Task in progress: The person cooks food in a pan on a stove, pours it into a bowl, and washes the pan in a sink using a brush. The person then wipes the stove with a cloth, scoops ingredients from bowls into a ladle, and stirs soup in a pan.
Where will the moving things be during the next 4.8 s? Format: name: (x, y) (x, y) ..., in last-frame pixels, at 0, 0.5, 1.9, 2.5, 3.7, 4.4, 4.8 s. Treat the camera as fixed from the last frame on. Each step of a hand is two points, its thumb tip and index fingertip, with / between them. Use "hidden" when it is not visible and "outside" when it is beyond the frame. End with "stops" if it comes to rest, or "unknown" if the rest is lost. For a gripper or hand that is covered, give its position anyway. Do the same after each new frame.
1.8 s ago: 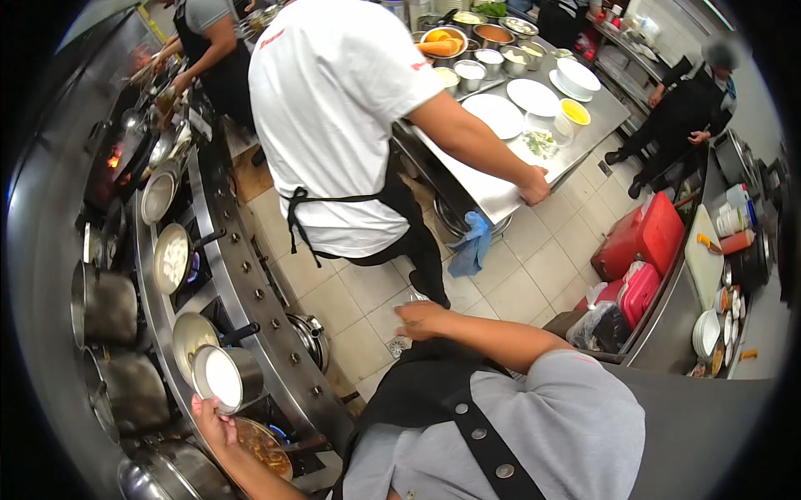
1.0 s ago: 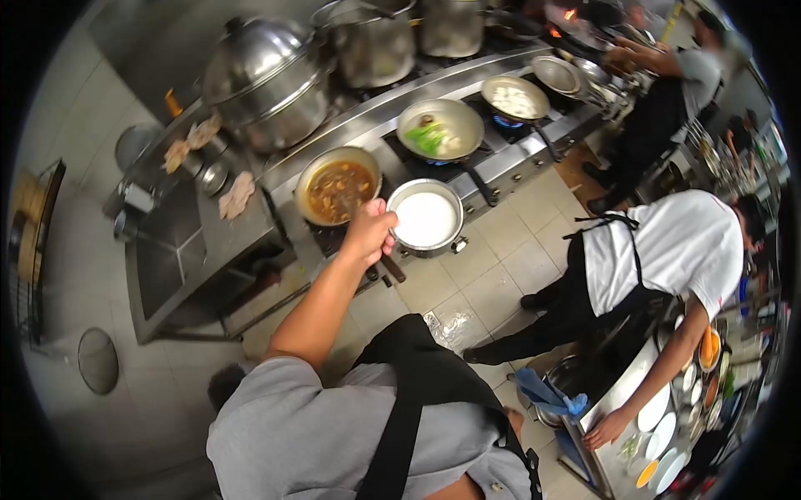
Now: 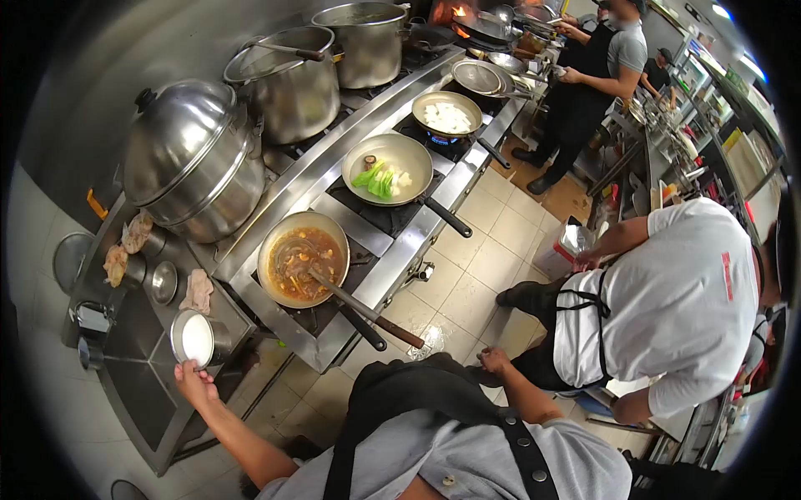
steel cup of white slurry: (198, 339) (213, 330) (655, 214) (666, 228) (694, 259) hidden hidden
white cup of beaten egg: (676, 397) (676, 397) (676, 397) (676, 397) (705, 380) (505, 282) (255, 284)
left hand: (190, 360)/(186, 364) (186, 347)/(183, 346) (629, 201)/(628, 197) (657, 221)/(657, 220) (655, 268)/(649, 267) (499, 300)/(470, 278) (242, 294)/(238, 289)
right hand: (478, 357)/(480, 357) (484, 345)/(489, 348) (588, 348)/(588, 345) (654, 362)/(652, 364) (708, 390)/(702, 394) (551, 272)/(535, 284) (363, 308)/(360, 325)

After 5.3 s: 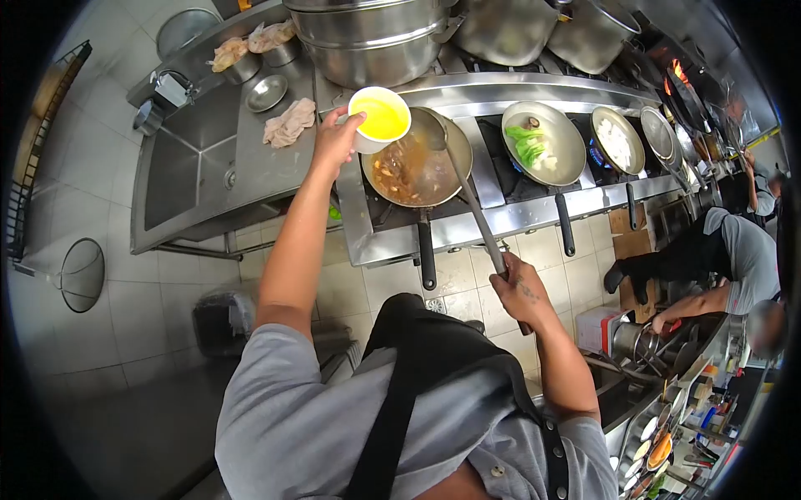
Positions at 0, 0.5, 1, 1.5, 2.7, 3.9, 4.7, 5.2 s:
white cup of beaten egg: (378, 120) (393, 101) (377, 130) (411, 111) (381, 108) (381, 119) (360, 121) (394, 140)
long steel ladle with wooden grip: (473, 206) (491, 199) (486, 203) (494, 207) (493, 210) (493, 208) (458, 187) (465, 203)
left hand: (364, 114)/(352, 111) (387, 98)/(367, 88) (372, 128)/(353, 112) (404, 106)/(387, 94) (375, 107)/(356, 94) (377, 117)/(358, 102) (349, 122)/(346, 126) (377, 142)/(389, 147)
right hand: (498, 278)/(502, 270) (495, 285)/(496, 284) (494, 282)/(497, 285) (498, 290)/(501, 295) (498, 283)/(502, 288) (497, 278)/(501, 283) (486, 249)/(486, 234) (477, 265)/(492, 245)

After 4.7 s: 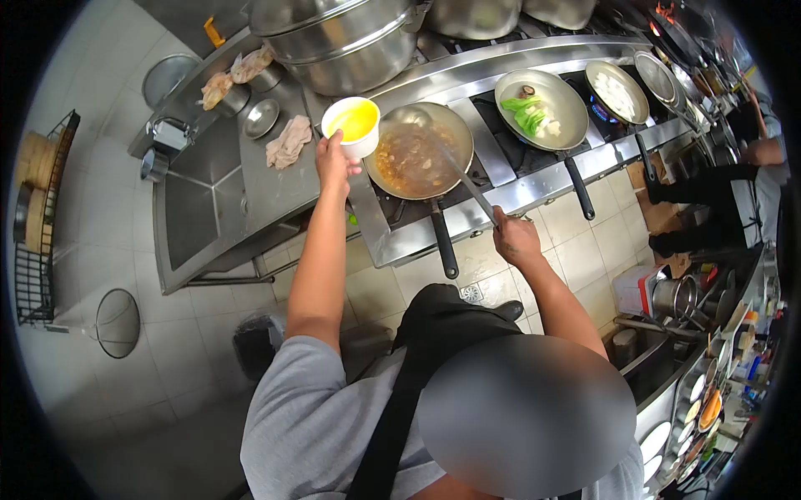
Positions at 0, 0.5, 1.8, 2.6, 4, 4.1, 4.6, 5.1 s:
white cup of beaten egg: (352, 126) (389, 138) outside (666, 488) stops
long steel ladle with wooden grip: (457, 171) (460, 185) hidden hidden (444, 163) (440, 163) (470, 184) (477, 161)
left hand: (339, 131)/(338, 135) (365, 144)/(379, 146) (542, 356)/(533, 352) (511, 379)/(499, 380) (447, 235)/(452, 242) stops
right hand: (501, 228)/(499, 213) (495, 246)/(507, 223) outside unknown

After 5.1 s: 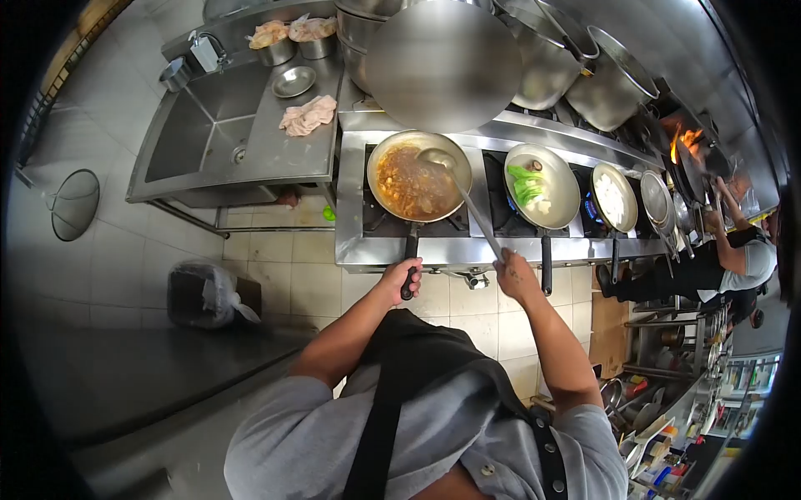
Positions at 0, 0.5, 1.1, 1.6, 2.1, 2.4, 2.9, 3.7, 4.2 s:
long steel ladle with wooden grip: (471, 206) (464, 217) (437, 224) (477, 220) (560, 343) (566, 470) outside outside outside
frying pan with black handle used for brown soup: (419, 176) (414, 174) (414, 172) (424, 171) (607, 348) (600, 497) outside outside outside
left hand: (420, 259)/(418, 269) (419, 259)/(417, 268) (413, 255)/(411, 263) (402, 275)/(395, 267) (420, 338)/(418, 326) (470, 431)/(476, 423) outside outside outside
right hand: (498, 262)/(501, 261) (485, 289)/(486, 286) (469, 293)/(477, 281) (482, 305)/(488, 298) (531, 404)/(542, 393) outside outside outside outside

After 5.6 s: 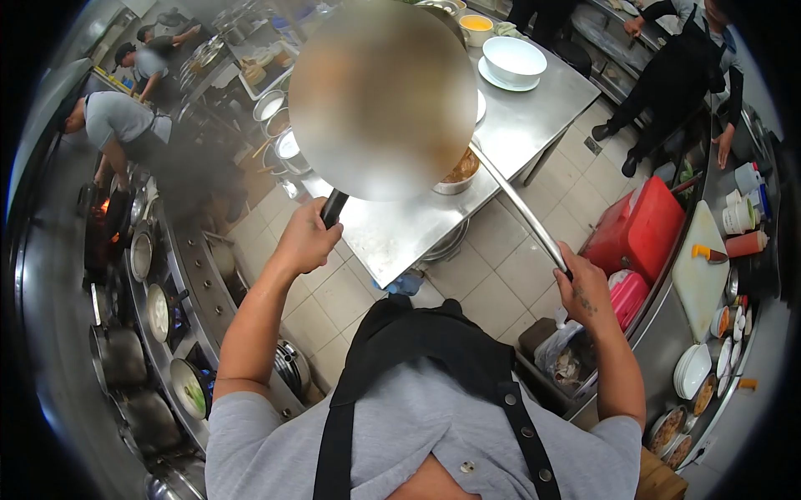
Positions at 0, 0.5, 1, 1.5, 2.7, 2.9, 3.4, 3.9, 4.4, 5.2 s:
long steel ladle with wooden grip: (513, 194) (487, 143) (497, 187) (519, 187) (157, 391) (145, 434) outside outside outside hidden
frying pan with black handle used for brown soup: (382, 110) (402, 84) (380, 90) (408, 86) (134, 379) (155, 454) outside outside outside outside
left hand: (341, 227)/(336, 224) (344, 229)/(336, 226) (336, 237)/(331, 236) (348, 236)/(342, 223) (231, 449)/(229, 446) (231, 476)/(232, 477) outside outside outside outside
right hand: (560, 273)/(562, 242) (536, 253)/(542, 223) (571, 271)/(571, 242) (596, 274)/(594, 245) (250, 444)/(256, 429) (227, 473)/(229, 461) outside/(231, 498) outside outside outside

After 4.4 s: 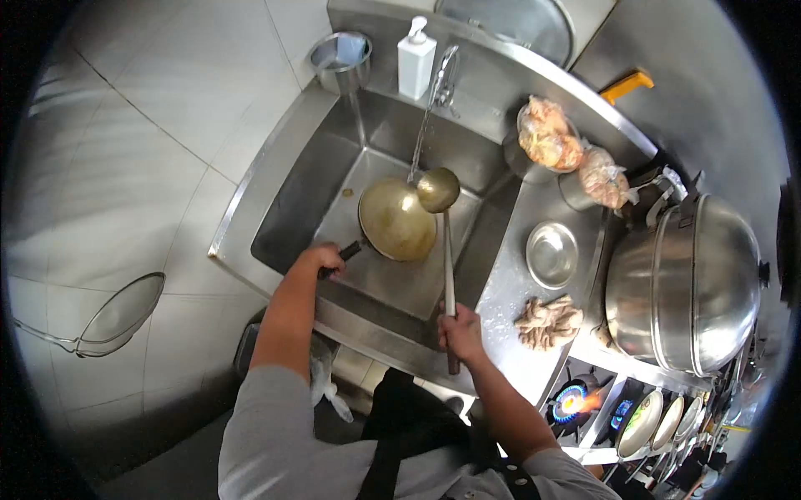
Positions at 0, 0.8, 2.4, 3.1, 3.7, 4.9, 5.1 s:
small empty steel bowl: (552, 254) (552, 254) hidden outside hidden hidden hidden
left hand: (341, 273)/(337, 272) (416, 166)/(408, 150) outside outside outside outside outside
right hand: (440, 319)/(439, 313) (483, 410)/(486, 390) outside outside outside outside outside

